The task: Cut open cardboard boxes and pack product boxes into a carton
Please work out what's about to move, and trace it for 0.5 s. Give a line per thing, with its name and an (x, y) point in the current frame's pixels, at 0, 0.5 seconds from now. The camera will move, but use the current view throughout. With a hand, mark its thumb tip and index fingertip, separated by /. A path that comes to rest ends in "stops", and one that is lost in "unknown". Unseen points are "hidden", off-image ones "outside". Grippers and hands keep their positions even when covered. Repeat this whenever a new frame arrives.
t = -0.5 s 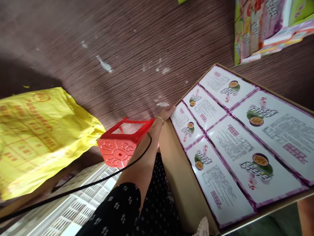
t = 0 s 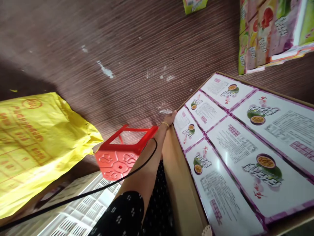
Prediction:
brown cardboard carton of purple-and-white product boxes: (235, 151) (224, 125)
left hand: (177, 109)/(178, 115) (154, 89)/(158, 88)

